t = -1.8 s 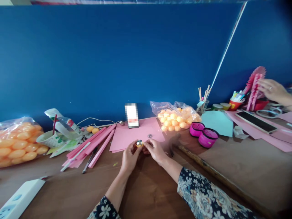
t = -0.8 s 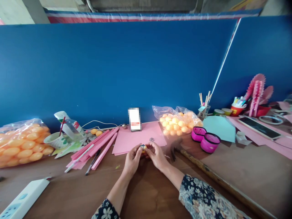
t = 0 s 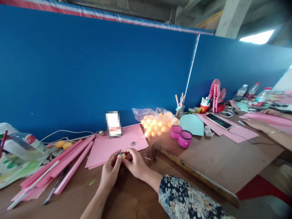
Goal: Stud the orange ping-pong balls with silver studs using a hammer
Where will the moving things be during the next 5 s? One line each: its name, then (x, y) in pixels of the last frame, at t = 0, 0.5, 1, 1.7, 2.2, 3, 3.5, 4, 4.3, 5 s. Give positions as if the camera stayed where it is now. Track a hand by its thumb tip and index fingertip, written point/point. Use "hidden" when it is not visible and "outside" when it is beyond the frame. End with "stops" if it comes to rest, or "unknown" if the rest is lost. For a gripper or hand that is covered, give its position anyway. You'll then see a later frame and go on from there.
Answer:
orange ping-pong ball with silver studs: (122, 156) (123, 157) (120, 160) (119, 161) (118, 158) (123, 161) (130, 164) (128, 165) stops
claw hammer with wooden handle: (186, 168) (186, 168) (179, 161) (177, 160) (178, 164) (157, 187) (164, 189) (154, 187) (153, 186) (157, 183)
left hand: (122, 155)/(121, 150) (124, 157)/(122, 150) (120, 156)/(122, 151) (116, 157)/(121, 152) (123, 158)/(120, 151) (130, 163)/(124, 151) (135, 170)/(133, 157) (134, 168)/(132, 158) (133, 168)/(131, 159) (132, 168)/(129, 158)
right hand: (123, 159)/(123, 153) (135, 181)/(130, 170) (188, 164)/(184, 157) (173, 164)/(173, 155) (171, 163)/(171, 160) (151, 194)/(148, 190) (159, 198)/(156, 190) (142, 191)/(142, 187) (141, 189)/(141, 186) (146, 187)/(145, 182)

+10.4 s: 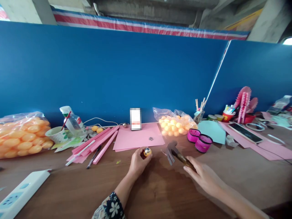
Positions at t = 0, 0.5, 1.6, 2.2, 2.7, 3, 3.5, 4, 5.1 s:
claw hammer with wooden handle: (193, 167) (204, 166) (208, 165) stops
small thin pink stick: (163, 153) (163, 153) (163, 153) (163, 153) (163, 153) (163, 153) (149, 147) stops
left hand: (151, 155)/(148, 148) (151, 155)/(149, 148) (151, 155)/(150, 148) (150, 154)/(150, 149) (150, 154)/(149, 148) (150, 154)/(149, 148) (149, 150)/(147, 146) (147, 148)/(145, 144) (147, 149)/(143, 143)
right hand: (187, 165)/(184, 161) (195, 162)/(194, 158) (180, 150)/(176, 146) (152, 139)/(154, 141) (153, 137)/(152, 138) (154, 136)/(152, 136) (151, 145)/(150, 145) (152, 145)/(152, 148) (151, 148)/(150, 149)

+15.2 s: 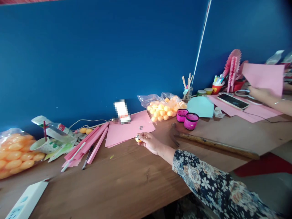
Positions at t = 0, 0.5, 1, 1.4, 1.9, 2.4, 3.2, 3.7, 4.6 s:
orange ping-pong ball with silver studs: (138, 139) (138, 140) (138, 139) (137, 137) (136, 140) (130, 133) (129, 125) stops
small thin pink stick: hidden hidden hidden hidden hidden (137, 136) (154, 139) stops
right hand: (140, 135)/(139, 138) (140, 136)/(139, 138) (139, 136)/(140, 138) (139, 135)/(139, 138) (138, 137)/(139, 139) (139, 134)/(140, 137) (130, 169)/(129, 168) (131, 162)/(129, 162) (135, 155)/(133, 157)

